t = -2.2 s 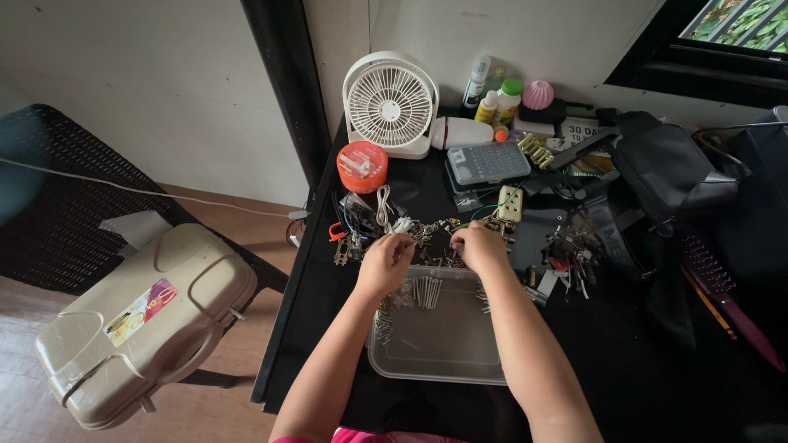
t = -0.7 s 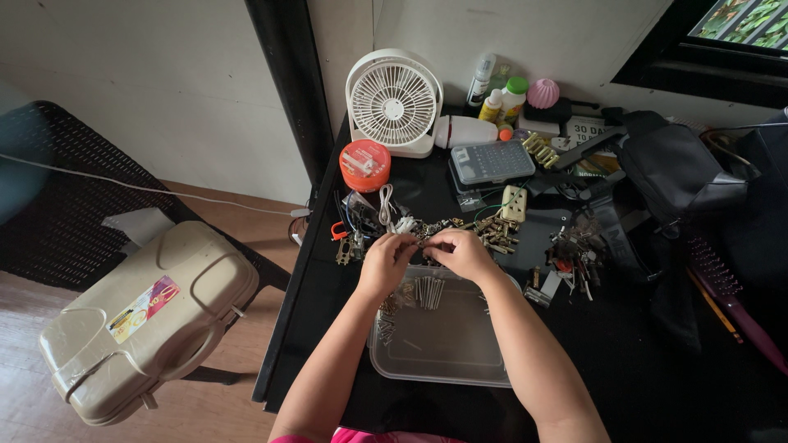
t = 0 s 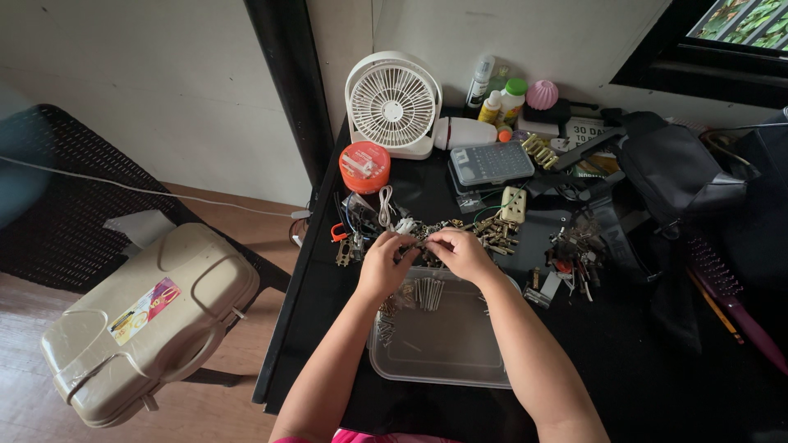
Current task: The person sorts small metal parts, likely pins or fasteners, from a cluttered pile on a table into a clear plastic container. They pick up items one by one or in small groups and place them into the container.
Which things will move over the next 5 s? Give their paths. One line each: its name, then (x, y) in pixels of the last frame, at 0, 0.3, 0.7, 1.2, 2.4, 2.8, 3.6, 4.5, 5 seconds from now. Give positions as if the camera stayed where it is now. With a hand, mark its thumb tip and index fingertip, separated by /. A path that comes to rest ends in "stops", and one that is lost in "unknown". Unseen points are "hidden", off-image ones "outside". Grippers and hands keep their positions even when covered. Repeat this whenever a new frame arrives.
left hand: (417, 253)/(413, 239) (414, 251)/(411, 235) (404, 248)/(382, 209) (406, 249)/(386, 211) (408, 251)/(391, 215) (408, 251)/(392, 216) (410, 252)/(399, 220) (415, 254)/(413, 246) (414, 257)/(414, 246)
right hand: (429, 246)/(427, 241) (428, 245)/(428, 241) (406, 315)/(406, 311) (395, 331)/(393, 329) (465, 242)/(464, 239) (466, 253)/(462, 248) (454, 247)/(456, 245) (425, 255)/(421, 241) (422, 249)/(427, 241)

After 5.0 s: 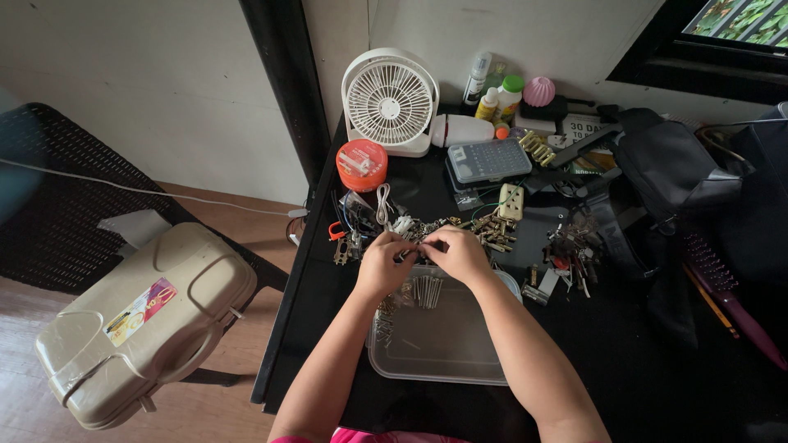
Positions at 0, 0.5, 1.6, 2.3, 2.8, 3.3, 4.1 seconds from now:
left hand: (414, 256)/(414, 246) (417, 262)/(418, 241) (409, 246)/(409, 241) (395, 234)/(397, 224) (397, 236)/(398, 224) (399, 237)/(400, 226) (405, 240)/(405, 233)
right hand: (422, 249)/(426, 240) (424, 246)/(426, 240) (421, 252)/(424, 244) (391, 324)/(394, 319) (391, 323)/(393, 319) (426, 257)/(425, 250) (465, 258)/(465, 250)

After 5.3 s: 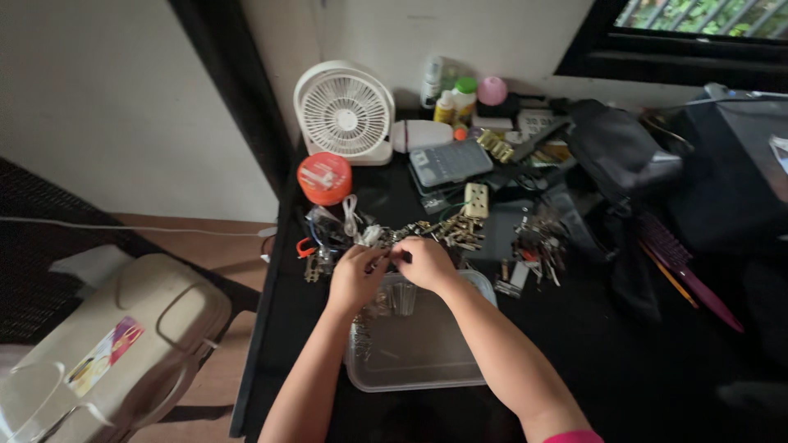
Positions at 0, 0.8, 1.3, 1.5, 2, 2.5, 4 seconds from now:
left hand: (385, 262)/(383, 250) (383, 263)/(382, 254) (381, 261)/(379, 253) (381, 261)/(379, 253) (370, 252)/(365, 232) (372, 252)/(369, 235) (376, 255)/(374, 239)
right hand: (394, 260)/(393, 253) (393, 261)/(391, 251) (391, 261)/(391, 254) (391, 262)/(391, 254) (384, 296)/(387, 293) (368, 332)/(374, 328) (430, 242)/(429, 238)

